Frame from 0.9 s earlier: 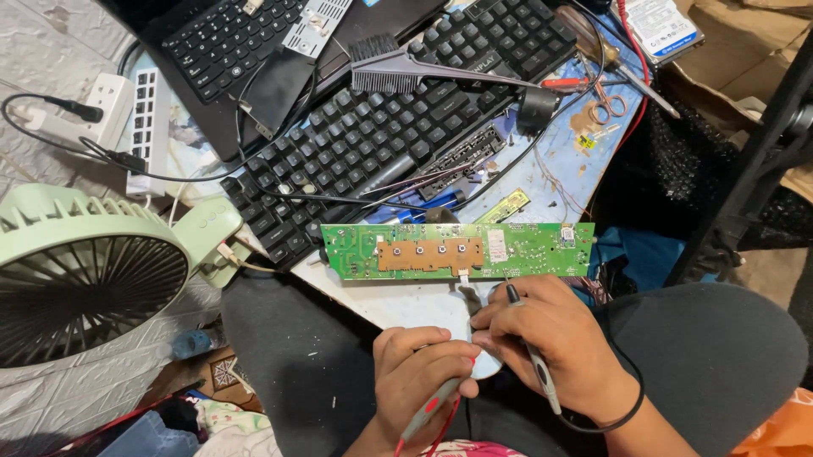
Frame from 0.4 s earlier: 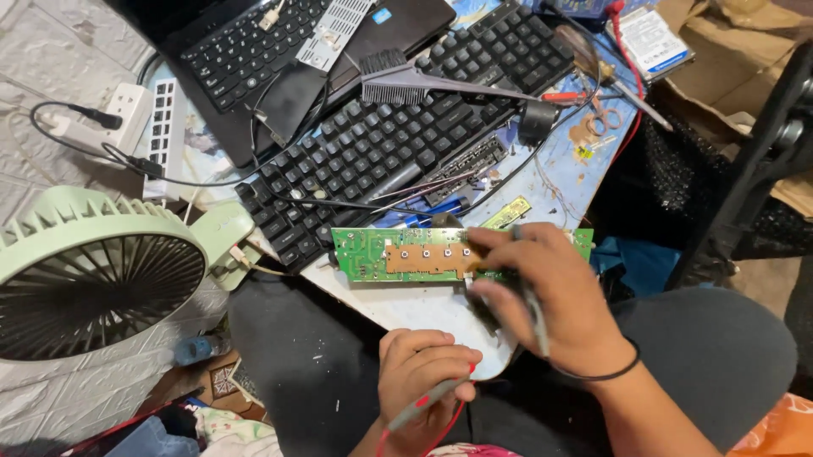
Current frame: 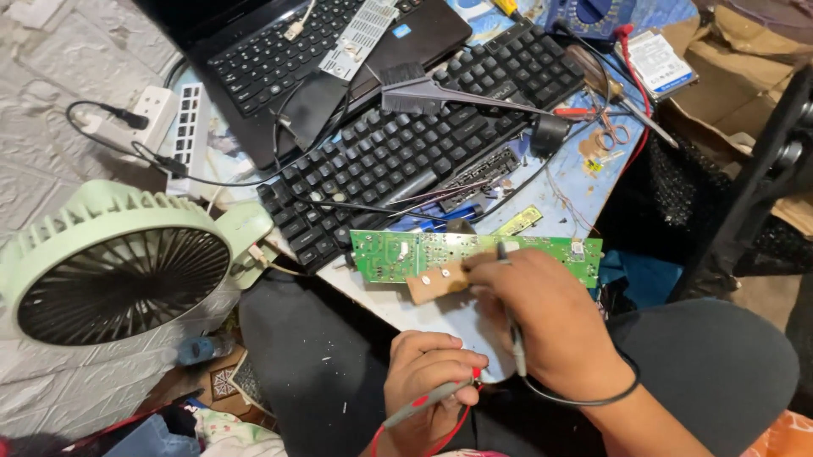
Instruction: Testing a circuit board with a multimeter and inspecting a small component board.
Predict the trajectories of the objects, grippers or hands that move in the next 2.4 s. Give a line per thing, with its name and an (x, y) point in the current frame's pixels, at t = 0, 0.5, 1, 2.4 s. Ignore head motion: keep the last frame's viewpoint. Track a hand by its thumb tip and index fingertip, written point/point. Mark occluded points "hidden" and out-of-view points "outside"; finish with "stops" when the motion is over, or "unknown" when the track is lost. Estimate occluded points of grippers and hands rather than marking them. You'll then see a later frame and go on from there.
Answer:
small brown and green button circuit board with ribbon cable: (455, 277) (514, 236) (502, 250) (497, 251)
gray multimeter probe with red lead: (422, 402) (425, 402) (412, 398) (402, 390)
gray multimeter probe with black lead: (514, 324) (586, 292) (557, 304) (582, 263)
left hand: (473, 392)/(470, 375) (478, 392)/(471, 374) (462, 390)/(458, 370) (451, 383)/(459, 368)
right hand: (491, 295)/(473, 287) (517, 266)/(549, 244) (494, 282)/(518, 275) (523, 270)/(533, 252)

